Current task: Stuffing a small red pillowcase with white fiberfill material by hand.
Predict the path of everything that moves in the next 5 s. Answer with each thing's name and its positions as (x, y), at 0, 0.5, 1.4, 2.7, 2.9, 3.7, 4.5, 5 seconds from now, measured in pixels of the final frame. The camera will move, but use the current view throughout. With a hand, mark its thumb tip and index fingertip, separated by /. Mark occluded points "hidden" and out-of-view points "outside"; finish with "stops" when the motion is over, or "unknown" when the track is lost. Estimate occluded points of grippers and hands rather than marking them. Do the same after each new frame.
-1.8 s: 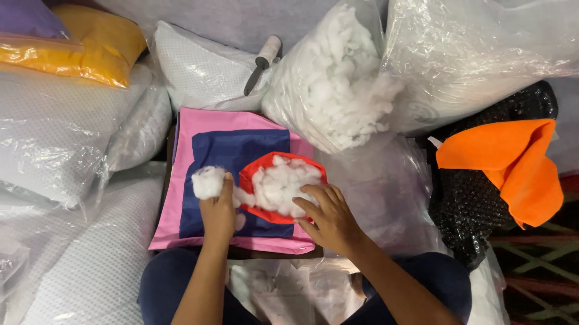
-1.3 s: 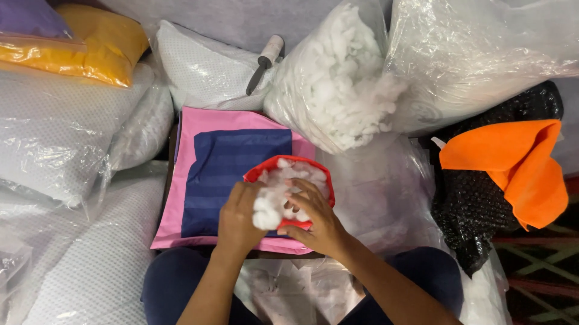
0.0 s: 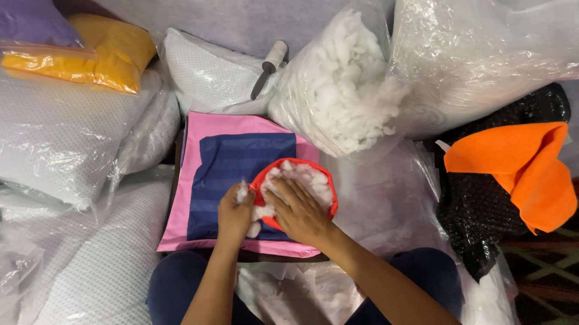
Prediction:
clump of white fiberfill: (243, 194) (236, 195) (236, 201) (298, 205) (302, 195) hidden hidden hidden
left hand: (251, 191)/(253, 187) (247, 190)/(250, 189) (215, 186)/(220, 180) (289, 210)/(300, 185) (263, 203)/(278, 185) (307, 221)/(322, 208) (308, 225)/(318, 198) (298, 206)/(308, 191)
right hand: (275, 208)/(264, 192) (281, 206)/(276, 193) (318, 214)/(321, 212) (311, 200)/(313, 200) (337, 183)/(340, 185) (337, 202)/(340, 180) (336, 204)/(333, 198) (341, 195)/(332, 189)

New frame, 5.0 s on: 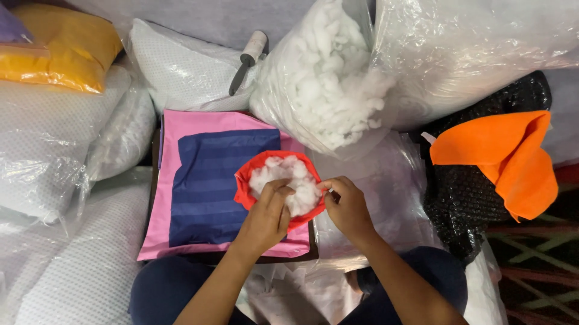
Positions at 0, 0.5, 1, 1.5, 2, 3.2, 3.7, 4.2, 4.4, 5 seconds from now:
left hand: (284, 207)/(294, 192) (278, 191)/(277, 183) (270, 192)/(262, 183) (250, 200)/(240, 190) (247, 197)/(233, 185) (283, 214)/(287, 197) (295, 220)/(296, 194) (305, 215)/(289, 177) (301, 210)/(284, 187) (303, 213)/(299, 191)
right hand: (328, 193)/(319, 187) (291, 207)/(288, 188) (303, 186)/(295, 186) (265, 222)/(252, 198) (271, 240)/(262, 211) (316, 191)/(321, 175) (323, 193)/(323, 187) (323, 193)/(324, 193) (323, 186)/(325, 194) (318, 188)/(323, 192)

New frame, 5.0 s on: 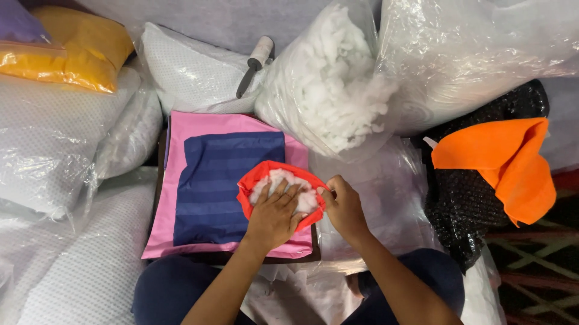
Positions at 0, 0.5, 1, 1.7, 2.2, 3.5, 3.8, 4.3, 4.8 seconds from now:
small red pillowcase: (281, 195) (287, 200) (282, 199) (283, 198) (277, 203) (279, 204) (278, 193) (278, 186) (280, 182)
left hand: (307, 214)/(303, 192) (266, 192)/(260, 172) (247, 182)/(250, 184) (249, 183)/(258, 192) (238, 181)/(248, 188) (233, 182)/(240, 189) (237, 191)/(247, 186) (245, 185)/(252, 184) (243, 187)/(252, 190)
right hand: (322, 190)/(326, 194) (321, 190)/(325, 192) (277, 221)/(260, 203) (276, 218)/(261, 199) (296, 207)/(288, 199) (315, 189)/(311, 191) (319, 194)/(316, 189) (314, 180)/(312, 189) (318, 179)/(317, 187)

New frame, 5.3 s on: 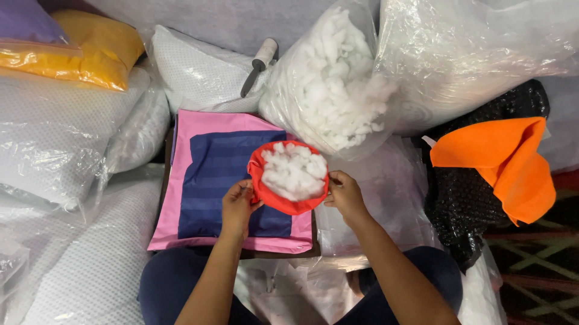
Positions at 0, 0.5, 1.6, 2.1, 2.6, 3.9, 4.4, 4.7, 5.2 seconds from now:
small red pillowcase: (289, 178) (295, 182) (283, 203) (284, 210) (284, 215) (284, 216) (282, 213) (292, 211) (289, 208)
left hand: (249, 185)/(255, 182) (257, 195)/(260, 183) (252, 188)/(256, 182) (244, 185)/(255, 190) (272, 207)/(272, 194) (259, 184)/(252, 183) (256, 179)/(253, 185) (266, 186)/(263, 194) (257, 182)/(262, 192)
right hand: (326, 178)/(323, 176) (328, 178)/(327, 172) (310, 185)/(306, 181) (310, 194)/(310, 186) (314, 191)/(311, 189) (304, 202)/(305, 194) (307, 202)/(304, 192) (317, 199)/(318, 196) (318, 209)/(314, 191)

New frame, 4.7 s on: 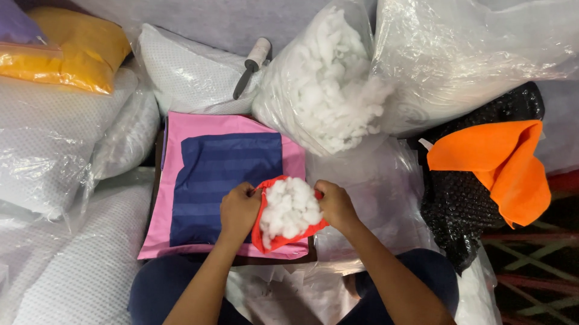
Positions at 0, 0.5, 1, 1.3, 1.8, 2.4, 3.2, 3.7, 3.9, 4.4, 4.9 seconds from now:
small red pillowcase: (288, 215) (284, 212) (295, 198) (296, 195) (291, 193) (282, 192) (285, 193) stops
left hand: (260, 190)/(257, 199) (251, 187)/(256, 196) (263, 184)/(269, 196) (269, 187)/(270, 194) (278, 194)/(268, 196) (261, 193)/(256, 197) (271, 207)/(262, 193) (246, 185)/(258, 193) (241, 183)/(260, 199) (256, 189)/(253, 201) (260, 199)/(256, 199)
right hand: (313, 202)/(314, 199) (314, 213)/(309, 195) (326, 187)/(327, 187) (317, 179)/(320, 179) (317, 195)/(321, 187) (308, 209)/(314, 191) (312, 198)/(312, 189) (318, 192)/(313, 190) (313, 193)/(309, 191) (328, 173)/(314, 182) (319, 179)/(316, 187)

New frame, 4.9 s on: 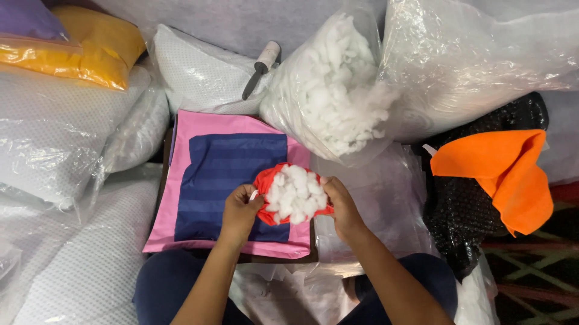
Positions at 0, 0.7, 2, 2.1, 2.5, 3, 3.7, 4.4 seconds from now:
small red pillowcase: (291, 195) (289, 200) (288, 193) (288, 194) (282, 185) (287, 186) (295, 190) (293, 188)
left hand: (264, 198)/(261, 197) (272, 191)/(271, 190) (261, 189)/(248, 171) (256, 187)/(252, 181) (244, 179)/(247, 184) (238, 172)/(253, 178) (251, 162)/(260, 167) (253, 158)/(259, 150)
right hand: (323, 180)/(320, 188) (303, 204)/(314, 196) (331, 188)/(337, 181) (329, 188)/(335, 181) (332, 186)/(316, 188) (336, 186)/(320, 178) (332, 175)/(331, 170) (331, 166)/(324, 164)

